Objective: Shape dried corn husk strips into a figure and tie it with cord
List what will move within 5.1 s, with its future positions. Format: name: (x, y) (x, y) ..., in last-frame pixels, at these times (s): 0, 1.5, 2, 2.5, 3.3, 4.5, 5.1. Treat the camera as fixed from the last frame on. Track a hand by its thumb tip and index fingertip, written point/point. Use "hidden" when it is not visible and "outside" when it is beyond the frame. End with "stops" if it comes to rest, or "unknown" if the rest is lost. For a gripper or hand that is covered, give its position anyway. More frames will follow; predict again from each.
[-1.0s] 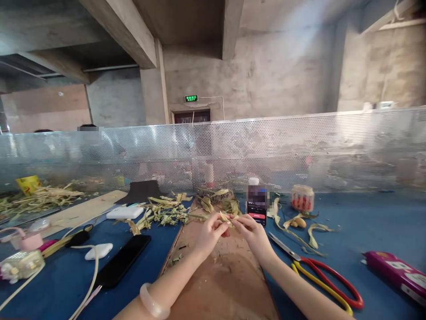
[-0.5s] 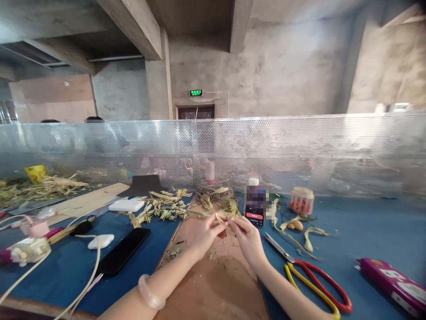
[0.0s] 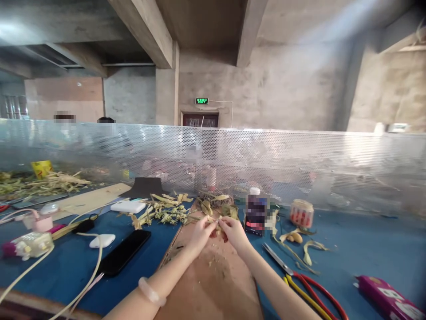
cross-shaped corn husk figure: (216, 222) (217, 233) (218, 234) (217, 234) (219, 225) (204, 217) (204, 219)
left hand: (219, 222)/(219, 227) (216, 234)/(220, 233) (216, 235)/(218, 235) unknown
right hand: (219, 219)/(217, 226) (223, 238)/(219, 238) (219, 244)/(215, 233) (222, 242)/(216, 233) (223, 234)/(223, 224) unknown

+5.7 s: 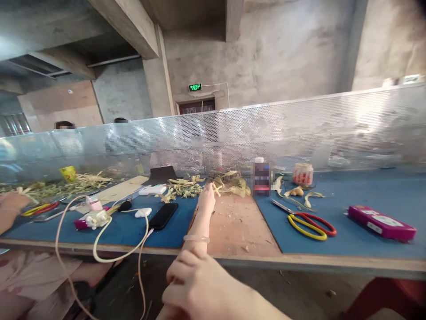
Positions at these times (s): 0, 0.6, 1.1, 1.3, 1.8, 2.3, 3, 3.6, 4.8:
cross-shaped corn husk figure: (216, 188) (220, 189) (222, 188) (226, 187) (229, 190) (222, 188) (236, 198) stops
long pale corn husk strip: (310, 196) (310, 196) (310, 196) (310, 196) (316, 190) (322, 186) (302, 178) (241, 192) (229, 196)
left hand: (212, 194)/(214, 185) (216, 193)/(219, 186) (218, 191)/(217, 184) (222, 190)/(220, 186) (226, 193)/(224, 191) (217, 193)/(217, 192) (219, 185)/(215, 177) (237, 195)/(241, 191) (218, 180)/(221, 179)
right hand: outside/(166, 311) outside/(182, 289) (209, 274)/(199, 262) (270, 190)/(265, 192) (304, 201)/(309, 204) (336, 192)/(335, 192) (312, 185)/(311, 184) (244, 191)/(247, 194) (267, 187)/(267, 184)

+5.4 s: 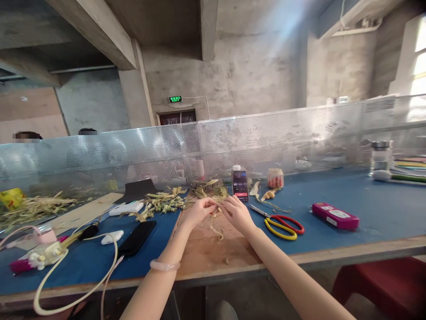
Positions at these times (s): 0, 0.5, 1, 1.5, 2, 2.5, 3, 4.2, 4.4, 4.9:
left hand: (218, 206)/(218, 206) (217, 208)/(218, 209) (219, 211)/(221, 213) (220, 209)/(221, 213) (219, 209)/(220, 211) (220, 210)/(222, 211) (222, 213)/(222, 209) (221, 210)/(222, 215) stops

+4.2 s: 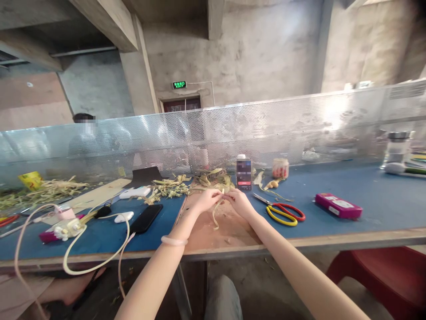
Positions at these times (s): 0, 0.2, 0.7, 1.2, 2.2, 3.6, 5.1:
long pale corn husk strip: (214, 212) (216, 211) (217, 211) (216, 209) (224, 201) (224, 199) (216, 209)
left hand: (224, 196)/(225, 200) (223, 194)/(224, 201) (223, 200)/(223, 198) (223, 200)/(223, 198) (221, 203)/(221, 202) (216, 205)/(224, 200) (224, 197)/(224, 199)

